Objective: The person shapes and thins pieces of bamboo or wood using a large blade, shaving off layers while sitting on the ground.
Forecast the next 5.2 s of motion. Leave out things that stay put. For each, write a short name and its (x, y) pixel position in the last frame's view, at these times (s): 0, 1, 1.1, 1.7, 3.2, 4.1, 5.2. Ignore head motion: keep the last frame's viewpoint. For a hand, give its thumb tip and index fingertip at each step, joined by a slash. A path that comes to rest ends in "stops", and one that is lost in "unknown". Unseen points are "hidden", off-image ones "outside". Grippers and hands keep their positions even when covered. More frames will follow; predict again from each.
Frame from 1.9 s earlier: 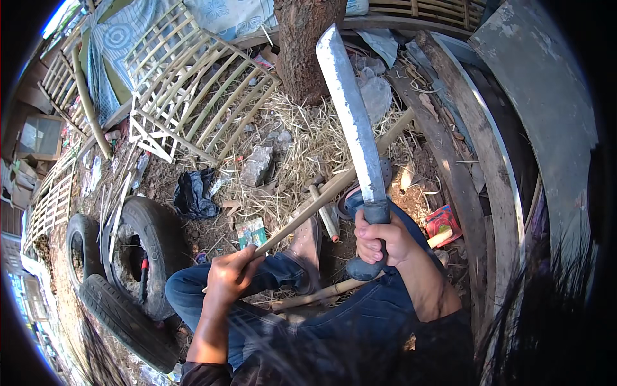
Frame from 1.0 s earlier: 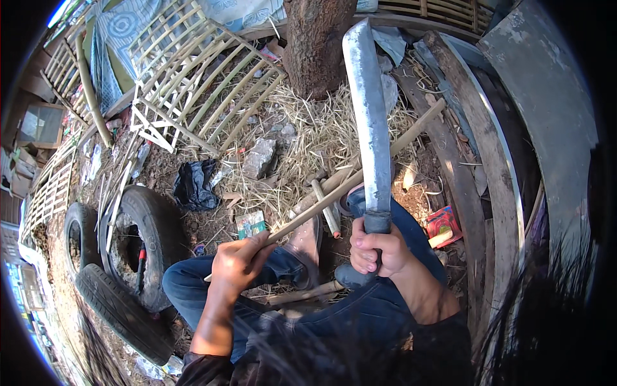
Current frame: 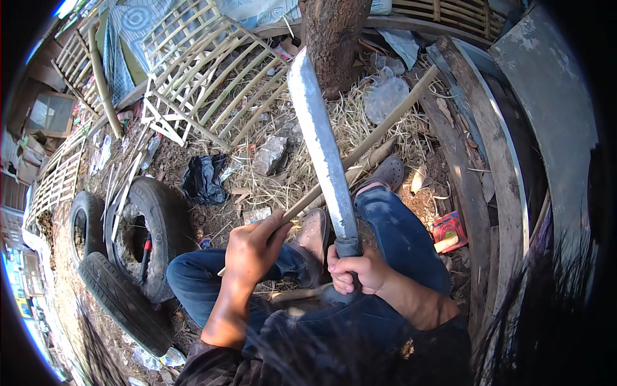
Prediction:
machete with dark handle: (330, 174) (401, 150) (404, 147) (372, 150) (353, 176) (331, 178) (280, 194)
flat split bamboo strip: (333, 177) (325, 142) (317, 136) (278, 138) (270, 177) (307, 227) (345, 181)
left hand: (288, 227)/(281, 212) (273, 221)/(276, 217) (271, 218)/(279, 215) (273, 212)/(293, 209) (291, 222)/(306, 207) (248, 208)/(258, 179) (295, 229)/(293, 236)
right hand: (330, 268)/(334, 266) (382, 227)/(386, 229) (382, 228)/(385, 229) (363, 234)/(369, 234) (330, 258)/(341, 245) (345, 263)/(346, 242) (345, 238)/(354, 221)

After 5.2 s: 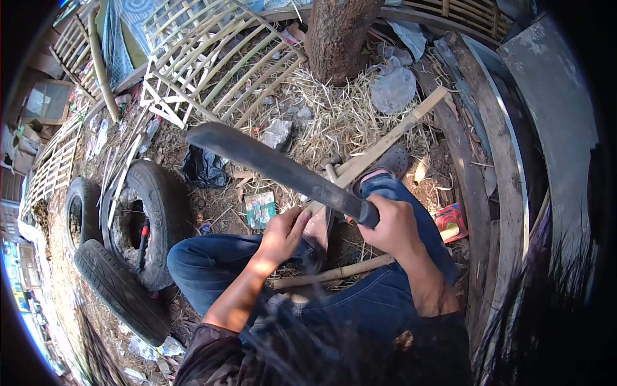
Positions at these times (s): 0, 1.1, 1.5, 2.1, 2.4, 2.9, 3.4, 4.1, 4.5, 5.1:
machete with dark handle: (294, 176) (443, 114) (314, 192) (362, 144) (419, 113) (393, 129) (403, 139) (414, 137) (399, 142) (404, 134)
flat split bamboo strip: (359, 166) (336, 179) (365, 166) (337, 182) (345, 191) (353, 183) (343, 185) (345, 180) (341, 171) (362, 187)
left hand: (307, 213)/(303, 220) (282, 252)/(276, 262) (306, 237)/(299, 234) (289, 241)/(285, 238) (292, 236)/(291, 231) (291, 232)/(283, 227) (292, 229)/(283, 223) (287, 223)/(278, 218) (280, 217)/(273, 211) (321, 229)/(314, 220)
right hand: (359, 223)/(369, 206) (446, 175)/(451, 176) (367, 214)/(373, 200) (402, 190)/(413, 182) (425, 178)/(431, 178) (394, 203)/(397, 199) (395, 204)/(399, 208) (406, 210)/(407, 213) (394, 214)/(397, 216) (363, 195)/(365, 193)

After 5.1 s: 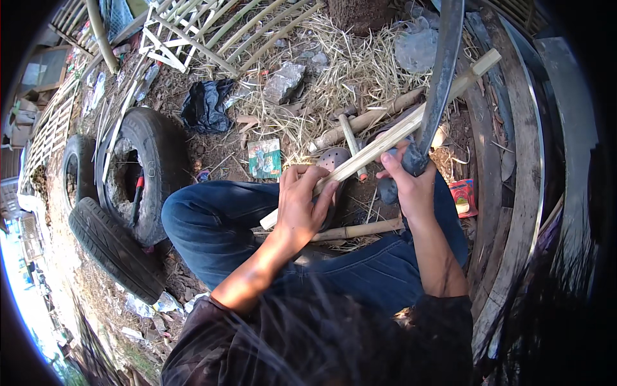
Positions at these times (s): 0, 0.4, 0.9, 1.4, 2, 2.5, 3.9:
machete with dark handle: (439, 92) (472, 126) (498, 137) (493, 131) (489, 123) (495, 125) (533, 144)
flat split bamboo strip: (384, 143) (393, 150) (436, 136) (434, 136) (426, 128) (437, 132) (488, 129)
left hand: (332, 185)/(325, 175) (358, 177)/(354, 157) (330, 214)/(327, 217) (322, 229)/(326, 211) (319, 215)/(324, 197) (322, 236)/(326, 208) (386, 147)/(382, 146)
right hand: (385, 153)/(387, 151) (408, 140)/(409, 131) (438, 130)/(445, 135) (434, 132)/(444, 140) (422, 128)/(432, 132) (433, 132)/(444, 138) (486, 128)/(485, 128)

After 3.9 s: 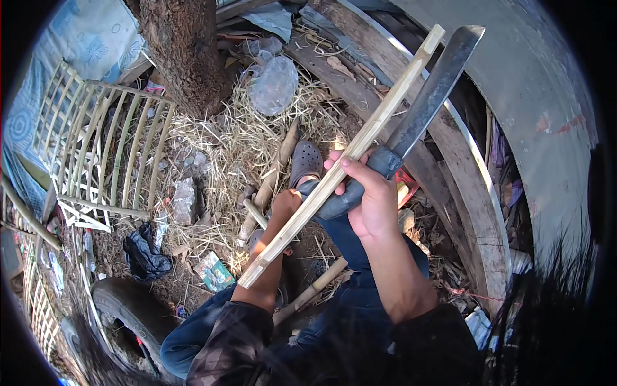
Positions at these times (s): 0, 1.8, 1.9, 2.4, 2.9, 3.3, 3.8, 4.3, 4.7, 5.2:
machete with dark handle: (413, 125) (423, 120) (428, 124) (429, 127) (396, 112) (365, 111) (326, 116) (185, 219) (192, 204) (194, 233)
flat split bamboo strip: (351, 156) (365, 147) (372, 148) (378, 142) (352, 131) (287, 152) (177, 214) (206, 232) (213, 233) (239, 223)
left hand: (299, 195)/(296, 195) (287, 188)/(276, 183) (300, 191)/(287, 187) (306, 193)/(287, 187) (269, 191)/(281, 181) (251, 240)/(262, 260) (191, 304)/(201, 318) (205, 312)/(214, 319) (209, 314)/(215, 318) (221, 312)/(225, 316)
right hand: (346, 160)/(348, 156) (355, 157)/(367, 160) (364, 158)/(373, 159) (362, 157)/(374, 163) (329, 164)/(337, 166) (317, 176)/(326, 172) (307, 200)/(318, 195) (273, 276)/(277, 257) (279, 271)/(287, 254) (279, 275)/(283, 258)

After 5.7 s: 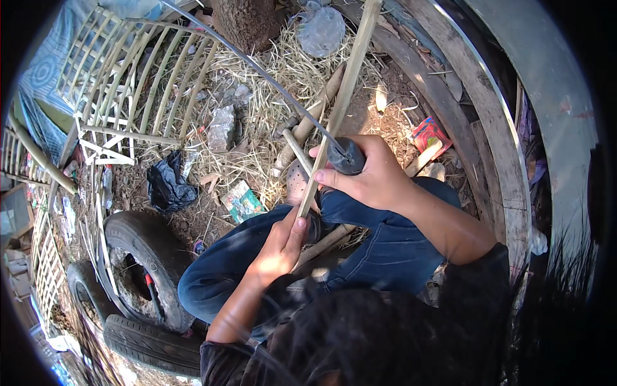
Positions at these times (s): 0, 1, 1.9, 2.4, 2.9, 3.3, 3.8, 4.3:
machete with dark handle: (280, 89) (397, 71) (391, 71) (387, 69) (353, 88) (251, 147) (275, 167) (278, 166)
flat split bamboo strip: (335, 118) (377, 102) (382, 108) (378, 106) (326, 134) (269, 144) (300, 130) (312, 113)
left hand: (304, 219)/(311, 224) (326, 206)/(321, 196) (329, 178)/(324, 176) (321, 188)/(318, 176) (333, 222)/(352, 208) (265, 206)/(266, 223) (277, 212)/(280, 225) (278, 213)/(284, 219)
right hand: (320, 179)/(323, 165) (381, 126)/(383, 117) (385, 126)/(391, 120) (377, 125)/(391, 122) (330, 158)/(340, 154) (326, 192)/(328, 179) (347, 167)/(348, 145) (357, 161)/(359, 141)

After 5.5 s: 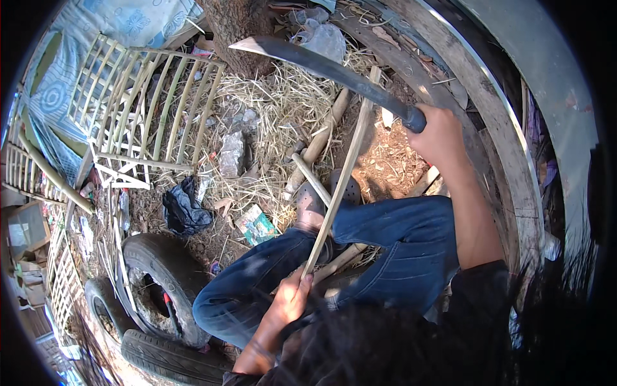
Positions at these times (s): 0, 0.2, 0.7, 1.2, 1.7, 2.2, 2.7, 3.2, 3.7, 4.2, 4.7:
machete with dark handle: (347, 77) (393, 68) (332, 155) (466, 82) (341, 103) (359, 87) (367, 81) (400, 96) (407, 106) (370, 85) (307, 180)
flat split bamboo strip: (343, 179) (334, 174) (345, 152) (295, 186) (245, 164) (182, 237) (222, 249) (283, 243) (296, 241) (318, 201) (329, 194)
left hand: (309, 274)/(310, 282) (306, 275)/(308, 284) (323, 250)/(323, 267) (295, 264)/(308, 280) (272, 210)/(301, 211) (228, 215)/(244, 209) (261, 211)/(273, 213) (322, 210)/(334, 213) (286, 276)/(262, 259) (303, 250)/(292, 258) (312, 262)/(311, 270)
right hand: (413, 128)/(415, 118) (434, 131)/(437, 124) (402, 159)/(399, 144) (454, 118)/(461, 129) (402, 154)/(409, 147) (401, 151)/(411, 147) (383, 159)/(391, 161) (382, 164)/(385, 156) (388, 164)/(398, 159) (383, 178)/(392, 171) (393, 188)/(391, 165)

